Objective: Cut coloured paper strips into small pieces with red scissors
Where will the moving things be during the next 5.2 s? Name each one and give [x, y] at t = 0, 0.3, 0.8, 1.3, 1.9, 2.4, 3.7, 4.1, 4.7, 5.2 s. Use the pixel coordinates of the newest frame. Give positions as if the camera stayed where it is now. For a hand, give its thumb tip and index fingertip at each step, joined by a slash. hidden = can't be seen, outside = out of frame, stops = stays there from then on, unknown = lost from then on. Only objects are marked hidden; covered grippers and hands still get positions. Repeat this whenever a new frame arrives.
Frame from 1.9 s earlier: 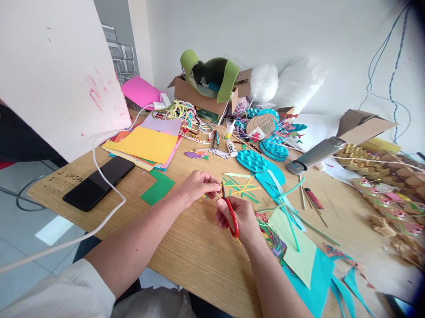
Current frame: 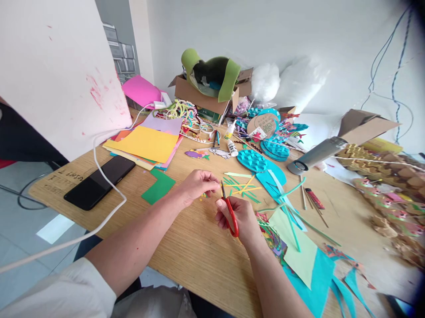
red scissors: [230, 212] [230, 212] [238, 208] [234, 203] [226, 206] [235, 202] [228, 211] stops
yellow paper strip: hidden hidden hidden [224, 192] [224, 192] [224, 198] [210, 161] [206, 162] [209, 170] [208, 173]
left hand: [221, 187]/[219, 188] [221, 187]/[219, 188] [222, 184]/[218, 184] [215, 185]/[213, 187] [223, 187]/[226, 187] [218, 196]/[219, 196] [220, 180]/[216, 178] [218, 179]/[213, 177] [220, 184]/[216, 182] [221, 186]/[217, 184]
right hand: [214, 200]/[222, 213] [214, 201]/[222, 214] [221, 196]/[229, 201] [226, 195]/[230, 194] [227, 203]/[227, 198] [234, 199]/[239, 192] [216, 198]/[219, 210] [212, 198]/[219, 214] [214, 197]/[218, 211] [215, 198]/[217, 210]

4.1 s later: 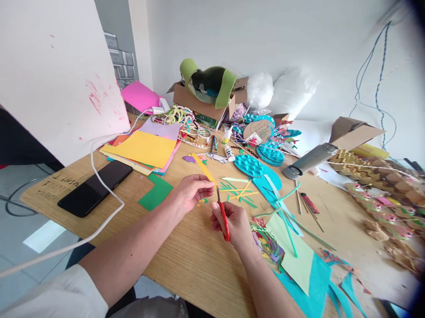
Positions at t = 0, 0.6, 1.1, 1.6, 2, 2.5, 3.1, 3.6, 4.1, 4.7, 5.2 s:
yellow paper strip: [204, 169] [207, 177] [206, 179] [206, 179] [206, 180] [206, 180] [207, 180] [208, 179] [207, 179] [213, 181] [216, 181]
left hand: [216, 185]/[211, 183] [218, 190]/[214, 188] [218, 192]/[215, 189] [220, 193]/[215, 191] [220, 193]/[216, 193] stops

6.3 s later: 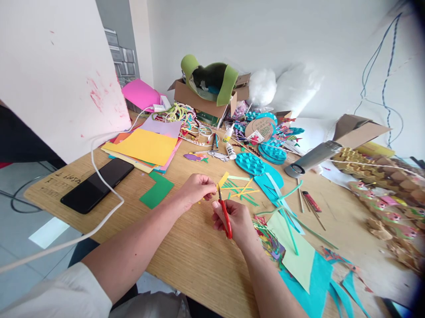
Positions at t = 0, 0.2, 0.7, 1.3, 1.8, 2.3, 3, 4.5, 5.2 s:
yellow paper strip: [223, 179] [222, 180] [225, 181] [230, 187] [231, 190] [235, 195] [239, 199] hidden hidden

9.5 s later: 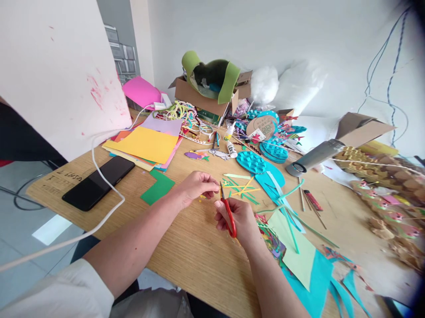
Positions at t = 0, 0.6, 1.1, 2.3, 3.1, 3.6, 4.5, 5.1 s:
red scissors: [228, 213] [232, 211] [225, 207] [249, 201] [249, 202] [242, 206] [233, 208] [227, 213]
yellow paper strip: hidden [211, 197] [211, 197] [211, 197] [221, 186] [229, 177] [205, 166] [204, 168]
left hand: [221, 189]/[219, 189] [201, 187]/[200, 190] [199, 186]/[197, 189] [213, 200]/[211, 201] [217, 202]/[214, 207] [229, 185]/[228, 184] [219, 177]/[216, 181] [218, 178]/[214, 182]
right hand: [212, 203]/[223, 215] [218, 198]/[222, 211] [221, 199]/[224, 200] [242, 190]/[245, 194] [245, 190]/[247, 195] [230, 194]/[236, 193] [222, 195]/[225, 209] [212, 201]/[218, 214]

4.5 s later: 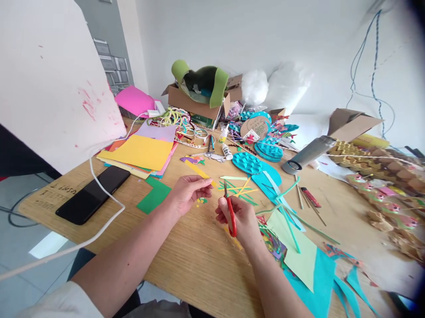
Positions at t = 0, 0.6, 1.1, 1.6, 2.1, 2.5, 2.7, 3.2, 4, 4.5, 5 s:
red scissors: [230, 211] [223, 217] stops
yellow paper strip: [199, 171] [198, 173] [198, 173] [199, 179] [199, 180] [199, 180] [199, 180] [198, 181] [200, 181] [203, 181] [205, 180]
left hand: [214, 181]/[211, 185] [213, 182]/[209, 186] [213, 182]/[208, 186] [216, 188]/[214, 189] [218, 191]/[215, 191] [218, 191]/[215, 191] [218, 191]/[216, 191] [218, 191]/[216, 190] [218, 192]/[215, 193] stops
right hand: [217, 199]/[222, 212] [208, 206]/[215, 218] [207, 206]/[216, 218] [207, 207]/[214, 218] [209, 206]/[213, 217] [209, 206]/[213, 217] stops

